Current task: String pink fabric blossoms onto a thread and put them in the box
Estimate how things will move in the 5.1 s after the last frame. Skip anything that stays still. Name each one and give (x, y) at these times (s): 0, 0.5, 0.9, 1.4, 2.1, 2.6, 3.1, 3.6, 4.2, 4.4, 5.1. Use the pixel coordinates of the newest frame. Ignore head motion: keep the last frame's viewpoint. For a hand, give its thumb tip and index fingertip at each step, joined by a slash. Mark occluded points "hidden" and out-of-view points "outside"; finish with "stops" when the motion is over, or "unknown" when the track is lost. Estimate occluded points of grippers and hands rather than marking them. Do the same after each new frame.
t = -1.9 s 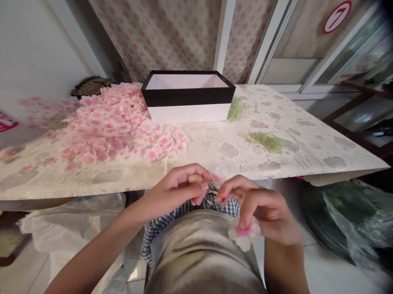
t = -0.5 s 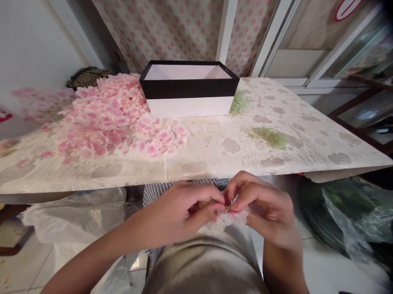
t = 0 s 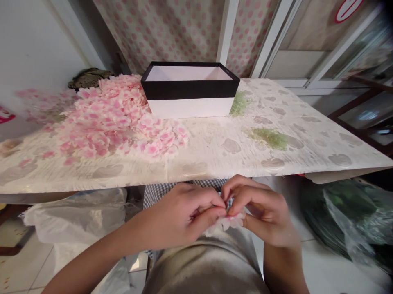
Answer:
thin branched stem with pink blossoms: (216, 219) (219, 228) (221, 188) (161, 136) (152, 125) (153, 128) (158, 127) (150, 127) (143, 141) (146, 144) (141, 144)
pink fabric blossom: (232, 220) (229, 226) (224, 189) hidden hidden hidden hidden hidden hidden hidden hidden
pinch of small green plastic pieces: hidden hidden hidden (267, 132) (235, 131) (202, 146) stops
left hand: (223, 210)/(221, 218) (230, 214)/(229, 223) (209, 183)/(213, 195) (147, 137)/(140, 130) (136, 133)/(127, 126) (138, 135)/(131, 126) (142, 136)/(134, 128) (137, 126)/(142, 117) (137, 136)/(141, 133) (139, 138)/(142, 137) (137, 142)/(134, 146)
right hand: (230, 219)/(231, 222) (228, 217)/(239, 226) (264, 144)/(264, 142) (272, 135)/(266, 134) (233, 127)/(234, 127) (208, 138)/(204, 139) (224, 131)/(221, 132) (224, 143)/(219, 141) (251, 150)/(246, 146) (253, 159)/(249, 161) (253, 157)/(252, 158)

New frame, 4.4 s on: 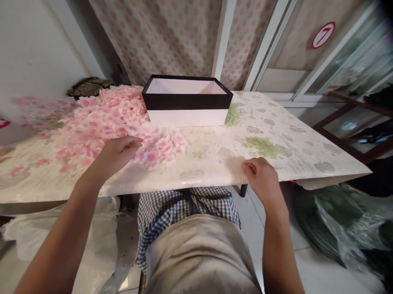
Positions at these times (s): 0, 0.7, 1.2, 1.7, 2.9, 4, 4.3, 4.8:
thin branched stem with pink blossoms: (145, 152) (141, 152) (181, 156) (203, 179) (154, 154) (192, 167) (195, 170) (200, 180)
pink fabric blossom: hidden hidden (181, 160) (211, 188) (217, 197) (193, 191) (197, 196) (199, 200)
left hand: (139, 146)/(142, 145) (137, 150)/(133, 154) (179, 160)/(180, 163) (193, 186)/(201, 196) (147, 158)/(146, 156) (187, 178)/(198, 185) (190, 185)/(202, 191) (195, 190)/(198, 202)
right hand: (247, 166)/(244, 168) (248, 165)/(247, 166) (238, 171)/(236, 168) (225, 196)/(225, 194) (216, 195)/(216, 195) (190, 194)/(195, 194) (195, 196)/(202, 200) (193, 197)/(198, 191)

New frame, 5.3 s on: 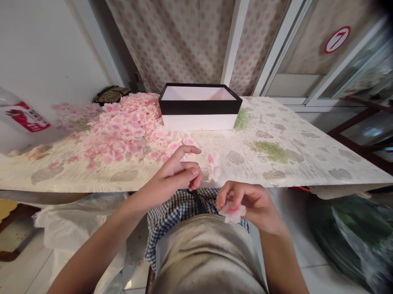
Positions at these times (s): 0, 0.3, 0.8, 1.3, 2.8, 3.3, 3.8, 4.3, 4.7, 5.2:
thin branched stem with pink blossoms: (210, 170) (212, 179) (216, 181) (220, 183) (216, 208) (222, 203) (229, 203) (223, 201) (221, 204) (221, 205)
pink fabric blossom: (233, 212) (232, 219) (245, 230) (238, 237) (259, 223) (253, 221) (247, 215) (238, 220) (235, 226) (233, 225)
left hand: (200, 170)/(202, 156) (205, 176)/(207, 166) (206, 181)/(212, 171) (213, 182)/(215, 175) (226, 190)/(201, 205) (226, 202)/(221, 197) (229, 200)/(225, 211) (230, 216)/(228, 228) (223, 222)/(224, 235) (223, 220)/(224, 234)
right hand: (230, 213)/(233, 213) (230, 218)/(232, 222) (243, 228)/(247, 234) (235, 232)/(238, 244) (263, 228)/(263, 225) (254, 226)/(256, 223) (247, 219)/(248, 216) (232, 220)/(236, 220) (229, 225)/(235, 230) (226, 220)/(234, 228)

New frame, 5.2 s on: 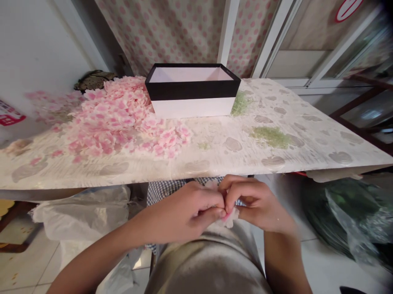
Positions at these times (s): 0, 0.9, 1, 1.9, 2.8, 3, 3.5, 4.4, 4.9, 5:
thin branched stem with pink blossoms: (216, 196) (161, 143) (151, 134) (159, 146) (194, 153) (197, 156) (194, 157) (176, 141) (201, 162) (201, 164)
pink fabric blossom: hidden hidden hidden hidden (206, 168) (212, 173) (218, 179) (222, 180) (209, 188) (210, 190)
left hand: (218, 211)/(219, 226) (142, 132)/(148, 130) (131, 127)/(143, 120) (151, 139)/(146, 146) (202, 165)/(204, 173) (209, 172)/(210, 183) (198, 170)/(199, 179) (173, 149)/(170, 154) (196, 177)/(194, 195) (196, 177)/(191, 197)
right hand: (221, 211)/(229, 219) (218, 151)/(214, 149) (219, 146)/(214, 145) (226, 140)/(225, 139) (212, 177)/(213, 180) (215, 181)/(213, 184) (218, 179)/(217, 178) (223, 177)/(225, 175) (205, 192)/(213, 188) (205, 193)/(213, 190)

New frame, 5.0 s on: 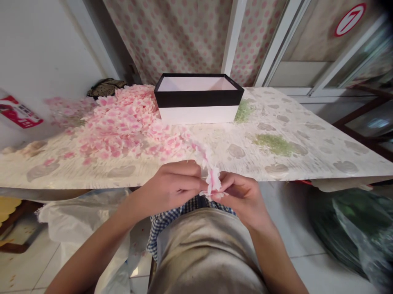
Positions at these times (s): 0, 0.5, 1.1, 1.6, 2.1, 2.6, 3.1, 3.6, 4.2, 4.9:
thin branched stem with pink blossoms: (207, 168) (211, 173) (214, 170) (217, 181) (215, 190) (218, 201) (222, 195) (222, 174) (220, 175) (225, 178)
pink fabric blossom: (216, 194) (220, 199) (216, 189) (238, 205) (233, 204) (232, 211) (229, 199) (224, 167) (220, 164) hidden
left hand: (202, 181)/(197, 201) (209, 190)/(199, 204) (210, 181)/(218, 184) (217, 190)/(218, 193) (223, 206)/(216, 207) (219, 215)/(214, 220) (223, 205)/(220, 213) (216, 175)/(210, 177) (217, 175)/(207, 179) (199, 156)/(204, 160)
right hand: (210, 197)/(218, 195) (213, 200)/(221, 202) (213, 190)/(217, 191) (236, 208)/(236, 209) (232, 203)/(230, 207) (229, 213)/(231, 216) (227, 202)/(227, 188) (231, 197)/(230, 183) (225, 190)/(224, 180) (235, 181)/(230, 182)

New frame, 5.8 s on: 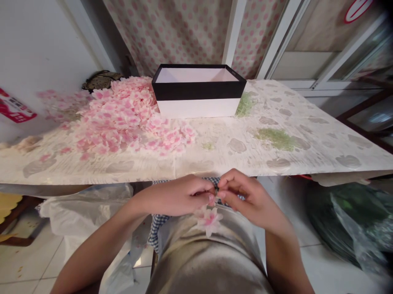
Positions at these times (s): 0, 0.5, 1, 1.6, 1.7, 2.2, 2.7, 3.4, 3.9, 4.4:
thin branched stem with pink blossoms: (211, 209) (162, 160) (168, 157) (171, 156) (174, 156) (198, 177) (200, 184) (164, 156) (160, 160) (155, 163)
pink fabric blossom: hidden hidden hidden (179, 144) (182, 144) (209, 161) (212, 165) (221, 183) (220, 183) (212, 186)
left hand: (211, 197)/(206, 211) (163, 153)/(163, 153) (166, 147)/(166, 152) (170, 150)/(174, 147) (174, 152)/(178, 147) (211, 166)/(201, 167) (215, 170)/(210, 173) (166, 153)/(164, 147) (159, 151)/(160, 157) (154, 156)/(155, 156)
right hand: (220, 187)/(222, 187) (217, 150)/(216, 154) (225, 149)/(221, 146) (225, 144)/(226, 143) (224, 144)/(226, 144) (213, 168)/(215, 168) (213, 171)/(219, 172) (222, 181)/(222, 181) (219, 184)/(218, 181) (212, 184)/(217, 184)

